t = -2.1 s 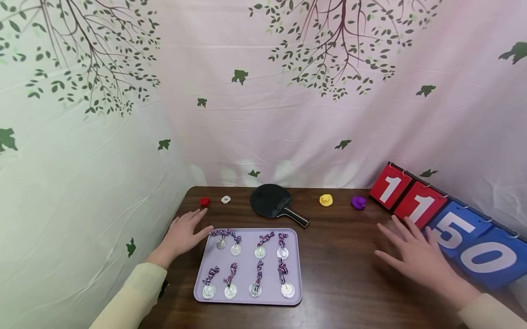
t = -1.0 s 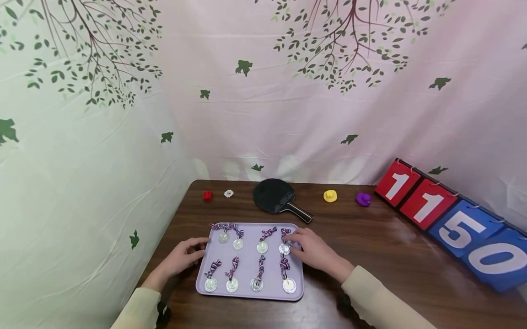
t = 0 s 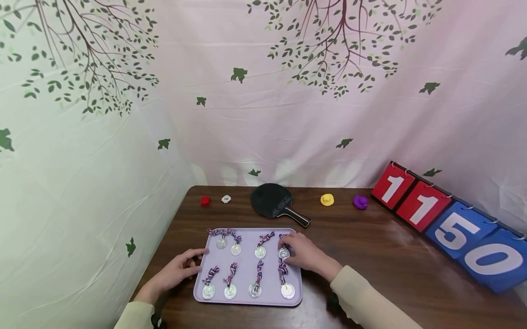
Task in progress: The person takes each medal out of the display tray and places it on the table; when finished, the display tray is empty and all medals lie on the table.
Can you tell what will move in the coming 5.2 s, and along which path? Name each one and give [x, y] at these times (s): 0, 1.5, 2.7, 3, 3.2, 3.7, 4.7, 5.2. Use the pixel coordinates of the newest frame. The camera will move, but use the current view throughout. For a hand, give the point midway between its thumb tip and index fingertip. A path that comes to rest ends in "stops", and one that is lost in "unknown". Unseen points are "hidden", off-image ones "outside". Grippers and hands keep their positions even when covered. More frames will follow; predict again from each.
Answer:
silver medal with striped ribbon: [284, 252] [306, 246] [316, 247] stops
right hand: [285, 258] [310, 248] [318, 249] [299, 269] [289, 288] [285, 296] [286, 297] [294, 286]

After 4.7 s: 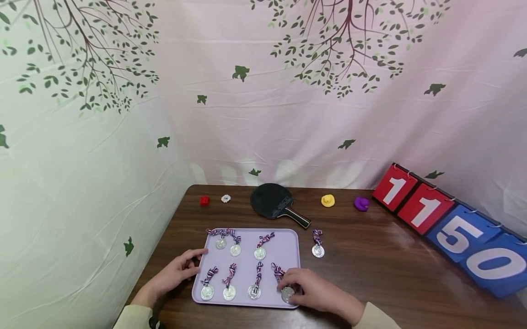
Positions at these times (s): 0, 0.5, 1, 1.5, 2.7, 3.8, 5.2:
silver medal with striped ribbon: [287, 293] [294, 283] [325, 257] [340, 250] [343, 246] stops
silver medal with striped ribbon: [260, 251] [260, 251] [260, 251] [260, 251] [260, 251] [261, 253] [297, 252]
right hand: [286, 299] [295, 288] [327, 260] [342, 253] [279, 252] [262, 257] [300, 255]

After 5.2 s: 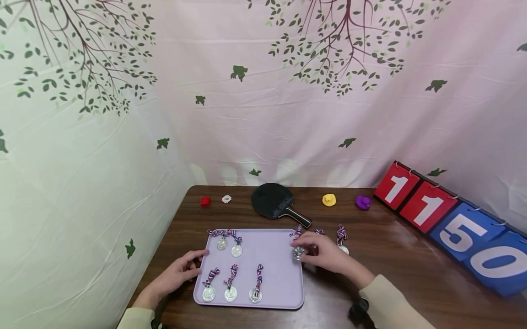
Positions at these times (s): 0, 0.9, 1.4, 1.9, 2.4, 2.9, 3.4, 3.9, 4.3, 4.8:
silver medal with striped ribbon: [298, 252] [363, 251] stops
silver medal with striped ribbon: [256, 293] [256, 293] [256, 293] [256, 293] [256, 293] [255, 296] [254, 295] [257, 295] [261, 294] [273, 287]
right hand: [301, 255] [366, 253] [365, 252] [316, 259] [265, 288] [254, 301] [255, 302] [256, 302] [261, 300] [275, 292]

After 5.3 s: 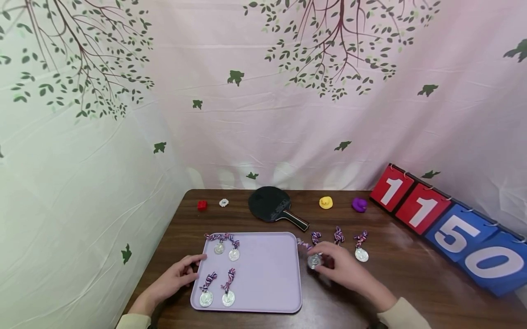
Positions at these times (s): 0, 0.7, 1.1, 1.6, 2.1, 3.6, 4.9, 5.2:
silver medal with striped ribbon: [314, 260] [387, 247] [390, 251] [385, 246] stops
silver medal with striped ribbon: [228, 297] [228, 297] [228, 297] [228, 297] [228, 297] [226, 300] [231, 297] [246, 292]
right hand: [317, 264] [392, 252] [396, 257] [377, 248] [308, 264] [226, 305] [231, 303] [247, 298]

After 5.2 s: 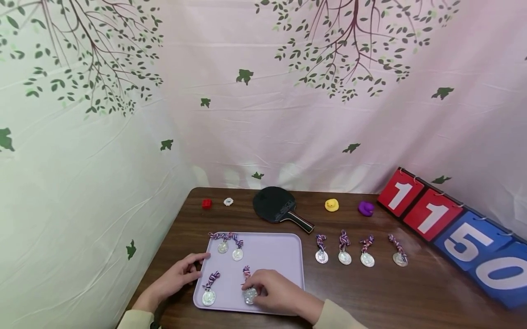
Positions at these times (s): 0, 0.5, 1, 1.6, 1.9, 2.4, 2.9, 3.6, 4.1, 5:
silver medal with striped ribbon: [250, 294] [295, 287] [324, 296] [324, 296] [318, 283] stops
silver medal with striped ribbon: [237, 253] [237, 253] [237, 253] [237, 253] [237, 253] [237, 253] [237, 253] [238, 254] [240, 254] [257, 261]
right hand: [251, 299] [298, 291] [324, 297] [323, 298] [311, 285] [277, 268] [250, 259] [240, 258] [240, 257] [259, 263]

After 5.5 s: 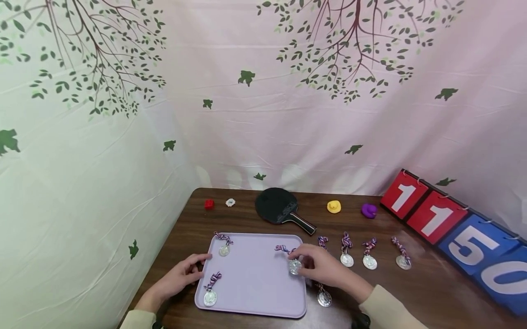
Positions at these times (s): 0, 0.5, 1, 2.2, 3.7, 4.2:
silver medal with striped ribbon: [295, 266] [334, 278] [352, 293] stops
right hand: [297, 268] [338, 279] [354, 295] [341, 287] [217, 297] [209, 301]

